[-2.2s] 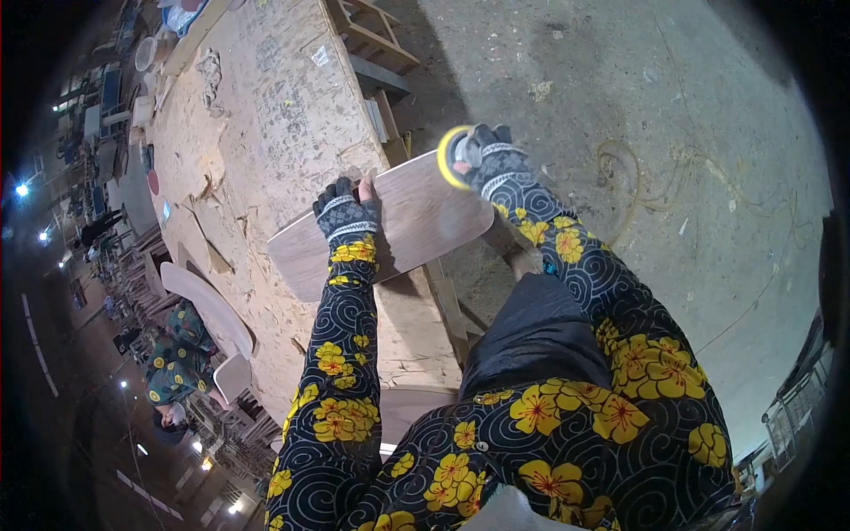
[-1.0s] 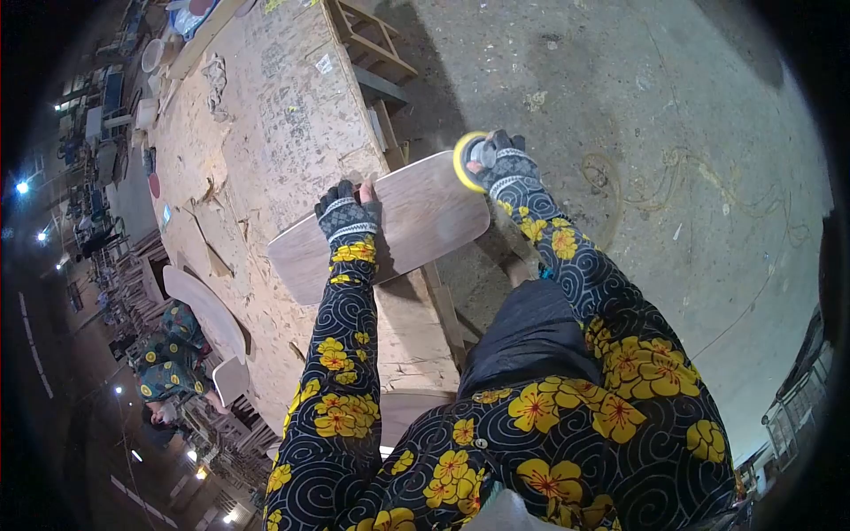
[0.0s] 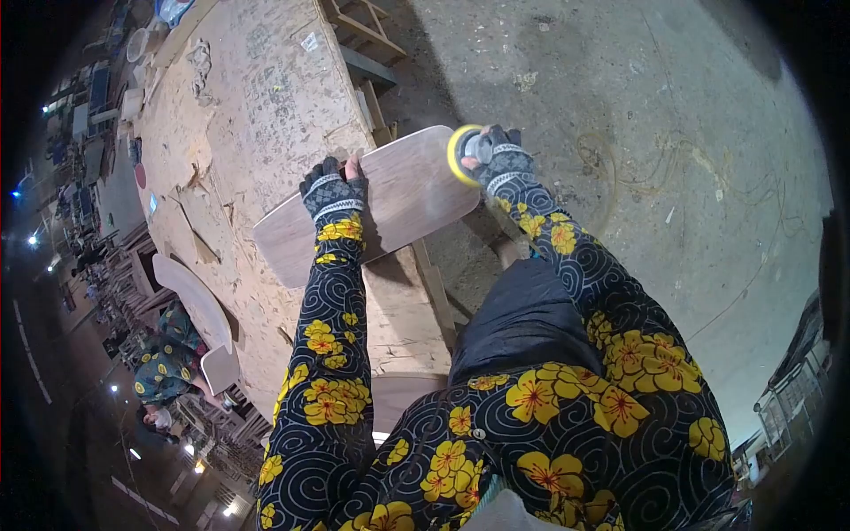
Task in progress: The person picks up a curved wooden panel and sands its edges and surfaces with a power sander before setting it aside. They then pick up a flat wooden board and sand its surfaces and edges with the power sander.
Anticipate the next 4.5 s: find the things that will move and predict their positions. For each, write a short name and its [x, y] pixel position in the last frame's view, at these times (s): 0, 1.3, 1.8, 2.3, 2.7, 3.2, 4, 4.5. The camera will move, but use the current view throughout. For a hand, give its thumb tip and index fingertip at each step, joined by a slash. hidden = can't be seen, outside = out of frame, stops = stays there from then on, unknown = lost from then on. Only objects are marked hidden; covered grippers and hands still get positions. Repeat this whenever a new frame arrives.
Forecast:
curved wooden panel: [368, 206] [365, 205] [364, 204] [361, 207] [362, 205] [364, 208] [370, 200] [384, 193]
power sander with yellow pad: [471, 154] [461, 175] [470, 142] [443, 171] [430, 163] [429, 156] [464, 179] [482, 169]
right hand: [465, 162]/[481, 131] [456, 183]/[469, 151] [465, 148]/[482, 116] [444, 188]/[454, 146] [428, 180]/[438, 141] [428, 174]/[439, 131] [463, 196]/[475, 164] [474, 159]/[475, 149]

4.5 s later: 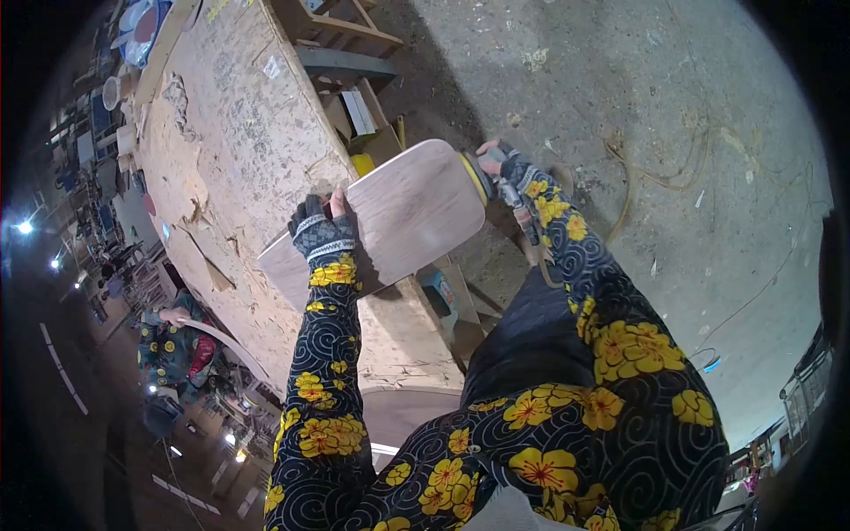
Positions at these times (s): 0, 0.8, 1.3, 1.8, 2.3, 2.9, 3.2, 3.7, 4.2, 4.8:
power sander with yellow pad: [486, 177] [470, 157] [478, 164] [440, 158] [465, 150] [489, 206] [481, 207] [495, 215] [498, 216] [523, 214]
right hand: [475, 167]/[477, 154] [471, 166]/[482, 136] [466, 148]/[470, 141] [444, 182]/[447, 143] [452, 142]/[449, 134] [493, 217]/[506, 185] [481, 224]/[497, 194] [495, 202]/[501, 195] [495, 222]/[514, 204] [527, 206]/[534, 199]

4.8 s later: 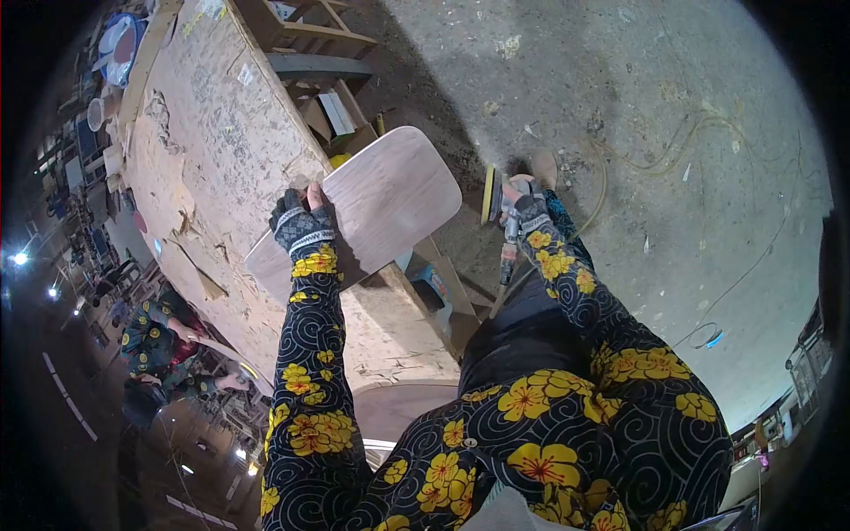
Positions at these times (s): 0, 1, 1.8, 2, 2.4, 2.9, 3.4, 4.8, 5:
curved wooden panel: [355, 215] [343, 218] [339, 225] [337, 229] stops
power sander with yellow pad: [502, 195] [424, 127] [391, 164] [395, 132] [415, 128] [435, 113] [423, 145] [423, 139] [441, 145]
right hand: [506, 186]/[512, 180] [423, 126]/[428, 103] [398, 172]/[390, 139] [398, 149]/[396, 114] [417, 145]/[416, 103] [431, 128]/[435, 89] [423, 166]/[426, 127] [426, 157]/[425, 119] [446, 165]/[445, 129]

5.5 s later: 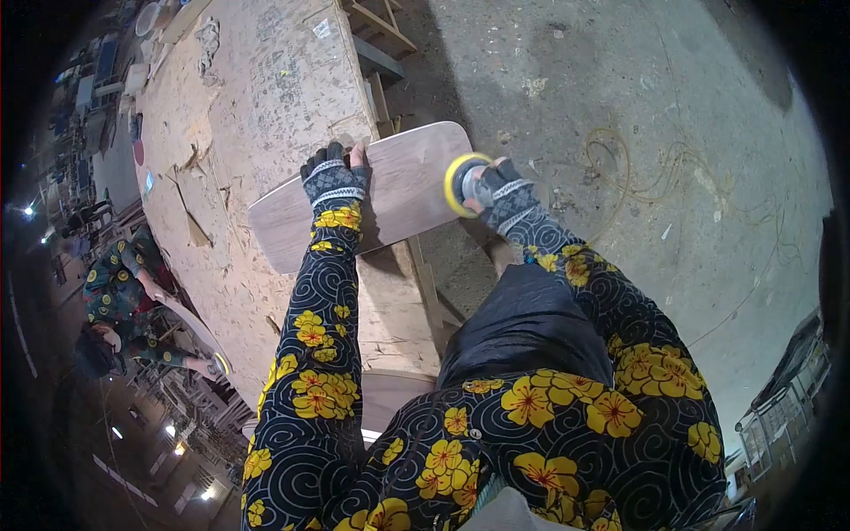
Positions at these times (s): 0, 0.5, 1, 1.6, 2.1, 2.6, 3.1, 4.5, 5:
curved wooden panel: [364, 195] [364, 195] [366, 196] [368, 192] [366, 189] [380, 192] [333, 170] [310, 241] [324, 228]
power sander with yellow pad: [470, 185] [462, 187] [455, 150] [446, 149] [495, 149] [619, 204] [635, 288] [540, 163] [414, 193]
left hand: [361, 147]/[342, 150] [360, 149]/[341, 150] [362, 147]/[343, 150] [364, 146]/[344, 150] [363, 147]/[344, 149] [359, 157]/[345, 156] [385, 145]/[353, 131] [320, 185]/[294, 194] [331, 183]/[310, 185]
right hand: [473, 202]/[482, 170] [456, 203]/[465, 173] [449, 161]/[468, 133] [440, 167]/[453, 135] [492, 154]/[507, 129] [623, 218]/[634, 206] [641, 280]/[650, 276] [534, 181]/[554, 137] [418, 215]/[421, 173]

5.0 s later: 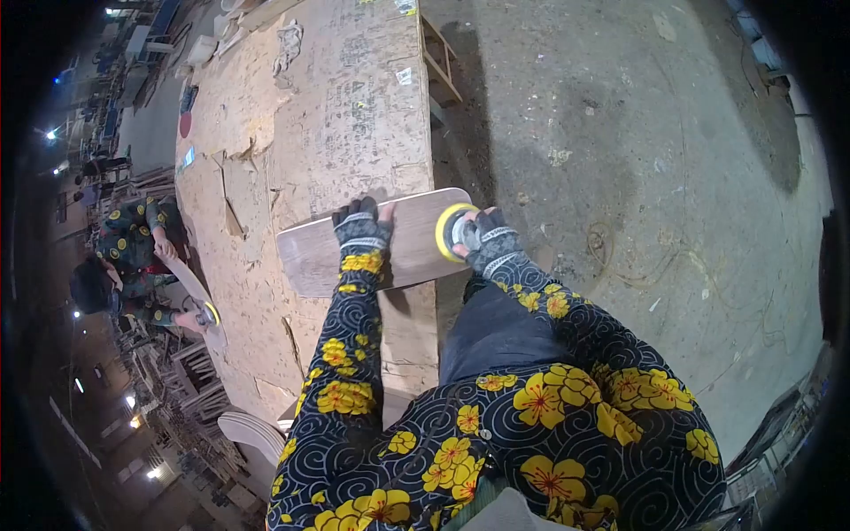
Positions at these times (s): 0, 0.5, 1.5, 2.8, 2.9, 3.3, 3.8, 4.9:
power sander with yellow pad: [461, 232] [457, 230] [472, 214] [466, 230] [462, 238] [460, 235] [466, 226] [456, 191]
right hand: [460, 250]/[469, 218] [456, 242]/[462, 224] [477, 207]/[486, 203] [461, 245]/[463, 234] [456, 246]/[460, 236] [463, 243]/[473, 225] [456, 235]/[475, 207] [447, 192]/[469, 164]

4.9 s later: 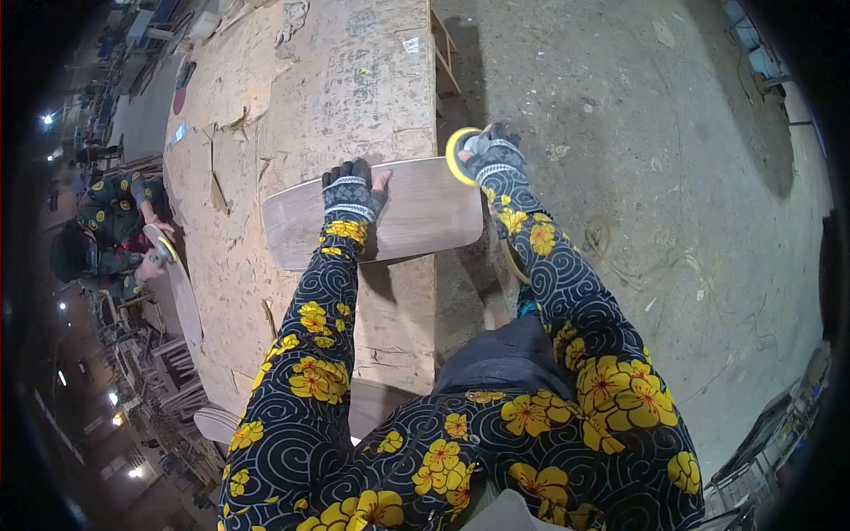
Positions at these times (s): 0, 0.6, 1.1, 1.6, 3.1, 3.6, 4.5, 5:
curved wooden panel: [375, 212] [376, 214] [379, 212] [383, 210] [395, 206] stops
power sander with yellow pad: [470, 155] [463, 210] [473, 229] [496, 224] [487, 208] [489, 217] [482, 242] [494, 237]
right hand: [461, 154]/[484, 129] [461, 224]/[478, 189] [467, 242]/[486, 210] [492, 233]/[516, 204] [480, 219]/[501, 195] [485, 205]/[491, 201] [481, 237]/[491, 230] [487, 246]/[510, 234]

